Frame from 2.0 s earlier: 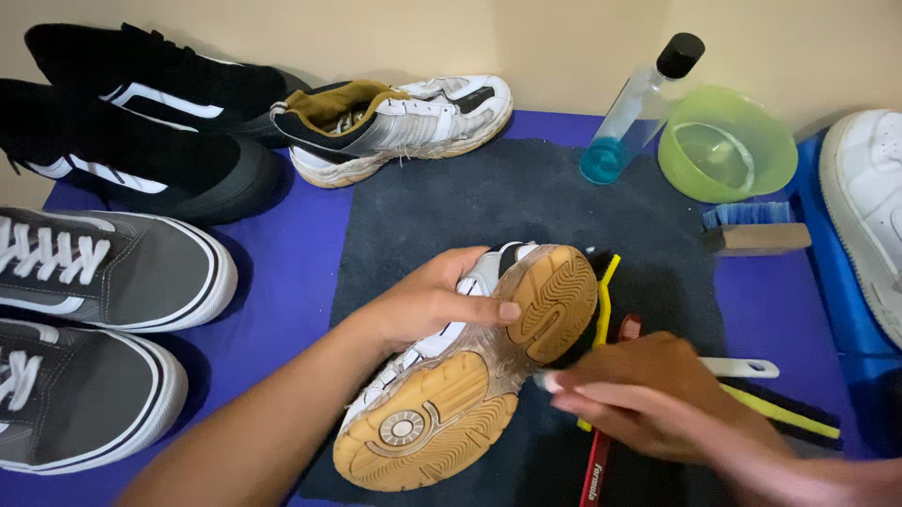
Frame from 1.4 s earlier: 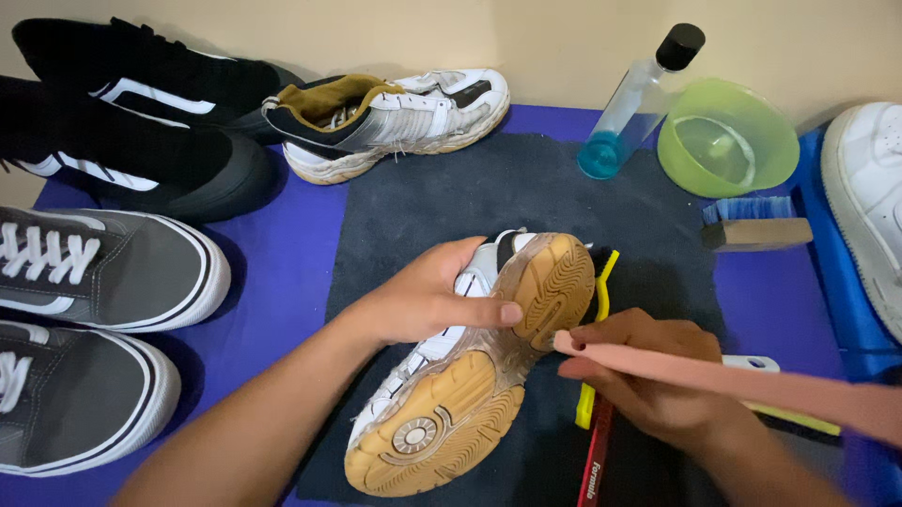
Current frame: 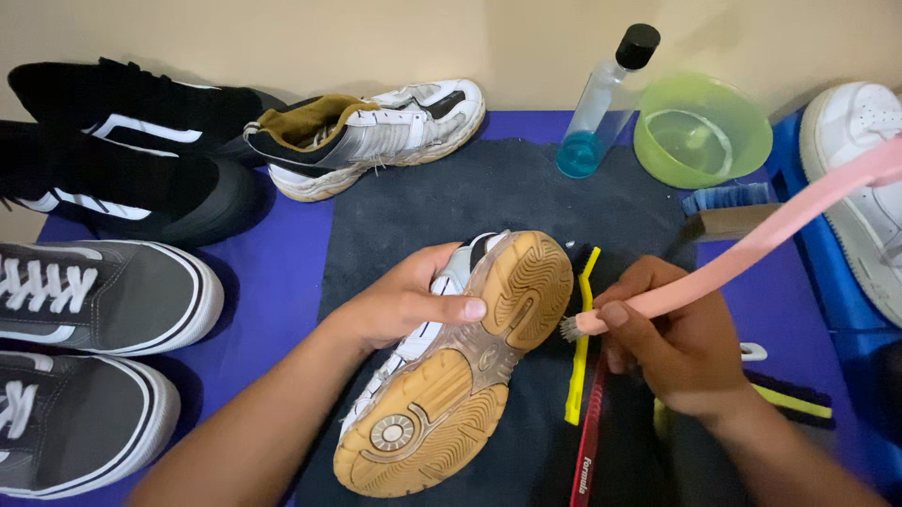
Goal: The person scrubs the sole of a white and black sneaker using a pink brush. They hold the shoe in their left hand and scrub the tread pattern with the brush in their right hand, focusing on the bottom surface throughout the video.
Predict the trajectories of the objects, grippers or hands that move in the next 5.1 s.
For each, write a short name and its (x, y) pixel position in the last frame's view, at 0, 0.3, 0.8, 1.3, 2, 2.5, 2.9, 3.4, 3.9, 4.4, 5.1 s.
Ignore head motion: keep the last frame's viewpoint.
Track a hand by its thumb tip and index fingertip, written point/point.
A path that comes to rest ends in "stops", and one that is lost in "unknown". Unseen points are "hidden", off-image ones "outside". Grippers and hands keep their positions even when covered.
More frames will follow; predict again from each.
long pink brush: (761, 242) (766, 282) (748, 340) (735, 284) (761, 357) (755, 319) (784, 249) (719, 219) (656, 204) (674, 214) (664, 214)
left hand: (479, 313)/(492, 283) (463, 305)/(490, 278) (470, 306)/(488, 275) (469, 306)/(485, 278) (456, 304)/(487, 273) (464, 304)/(487, 275) (458, 310)/(483, 284) (467, 315)/(491, 288) (484, 326)/(504, 296) (494, 344)/(505, 304) (512, 371)/(513, 310)
right hand: (605, 306)/(606, 314) (618, 310)/(610, 291) (566, 349)/(561, 330) (560, 360)/(557, 356) (595, 344)/(585, 331) (568, 340)/(554, 329) (631, 303)/(610, 311) (608, 315)/(587, 312) (598, 321)/(600, 321) (598, 312)/(608, 309) (599, 313)/(605, 307)

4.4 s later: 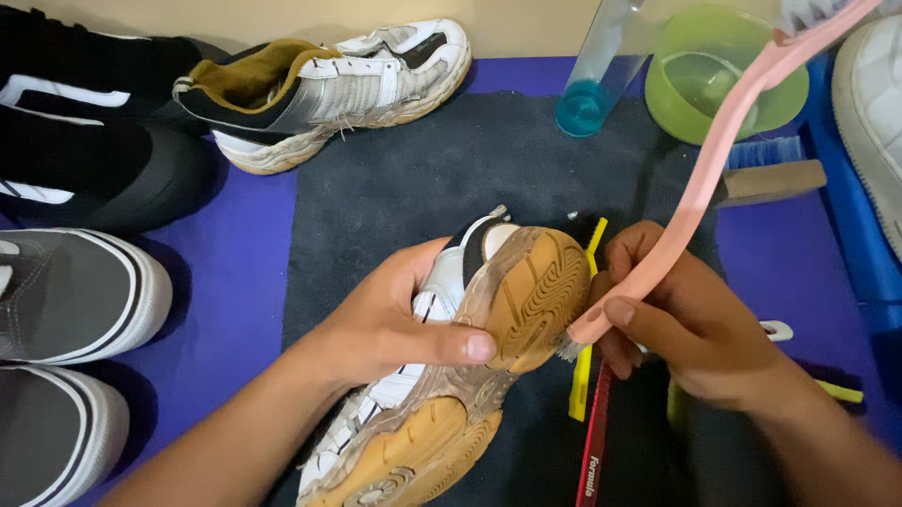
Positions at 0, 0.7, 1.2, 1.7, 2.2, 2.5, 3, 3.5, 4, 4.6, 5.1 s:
white and black sneaker with tan sole: (444, 377) (453, 376) (468, 370) (473, 369) (466, 368) (438, 369) (441, 375) stops
long pink brush: (703, 180) (691, 180) (656, 172) (648, 175) (642, 171) (705, 145) (630, 172) (616, 173) (658, 156) (795, 215) (738, 173)
left hand: (485, 347)/(498, 294) (507, 382)/(508, 303) (532, 404)/(529, 307) (538, 397)/(524, 313) (536, 373)/(521, 298) (480, 318)/(471, 287) (449, 320)/(495, 274) (440, 329)/(490, 282) (487, 321)/(499, 284) (488, 326)/(496, 287) (479, 323)/(499, 283)
right hand: (608, 300)/(618, 294) (610, 301)/(615, 293) (606, 301)/(606, 297) (594, 293)/(597, 291) (602, 283)/(599, 277) (644, 245)/(637, 228) (640, 271)/(629, 256) (605, 296)/(613, 276) (578, 310)/(594, 305) (609, 327)/(606, 328) (628, 300)/(625, 313)

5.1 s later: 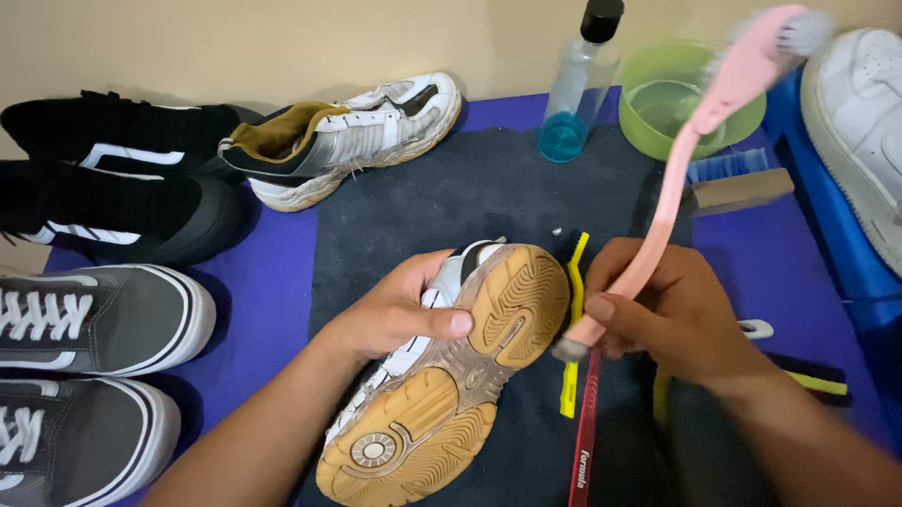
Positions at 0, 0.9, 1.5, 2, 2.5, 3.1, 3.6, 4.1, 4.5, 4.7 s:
white and black sneaker with tan sole: (444, 372) (448, 378) (451, 383) (454, 385) (454, 387) (458, 387) (465, 387) stops
long pink brush: (672, 186) (657, 184) (653, 184) (651, 191) (642, 190) (638, 192) (632, 191) stops
left hand: (466, 325)/(488, 292) (495, 337)/(498, 302) (512, 348)/(498, 314) (520, 350)/(511, 306) (524, 356)/(520, 304) (528, 359)/(522, 302) (537, 363)/(523, 298) stops
right hand: (589, 298)/(595, 312) (571, 295)/(576, 305) (585, 288)/(597, 290) (591, 298)/(604, 295) (591, 292)/(598, 286) (592, 304)/(603, 289) (596, 295)/(607, 283) (593, 296)/(608, 282) (592, 289)/(605, 283) (590, 288)/(600, 283)

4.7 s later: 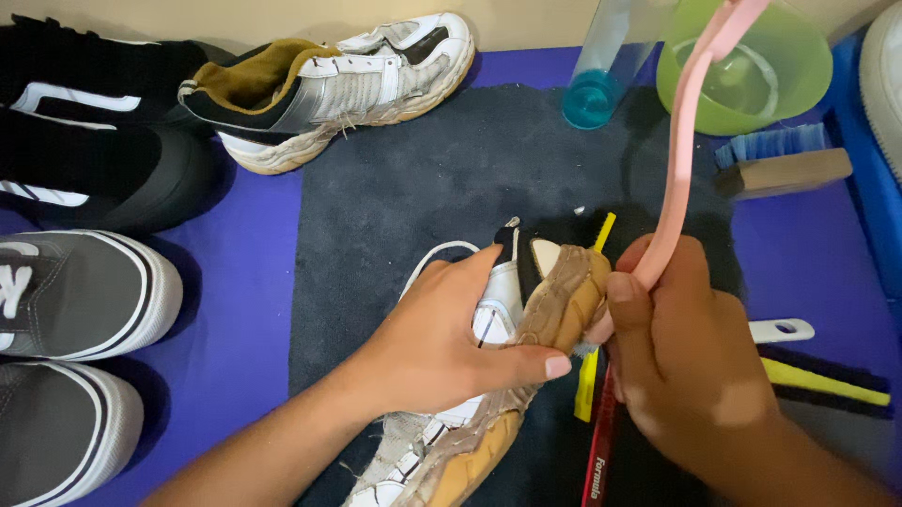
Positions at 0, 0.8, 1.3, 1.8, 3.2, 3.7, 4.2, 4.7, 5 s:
white and black sneaker with tan sole: (476, 393) (468, 391) (459, 376) (456, 375) (437, 353) stops
long pink brush: (679, 169) (683, 165) (842, 156) (851, 197) (727, 137) (860, 244) (819, 253) (795, 298) (752, 441)
left hand: (565, 363)/(550, 289) (553, 350)/(545, 283) (495, 326)/(520, 274) (481, 326)/(519, 275) (465, 289)/(473, 257) (465, 292)/(474, 257) (468, 292)/(478, 255) (467, 291)/(474, 258) (465, 291)/(471, 260)
right hand: (623, 279)/(630, 271) (611, 271)/(602, 287) (685, 276)/(671, 258) (659, 299)/(649, 269) (707, 293)/(672, 266) (704, 344)/(696, 331) (653, 325)/(654, 288) (621, 381)/(611, 365) (582, 395)/(584, 374)

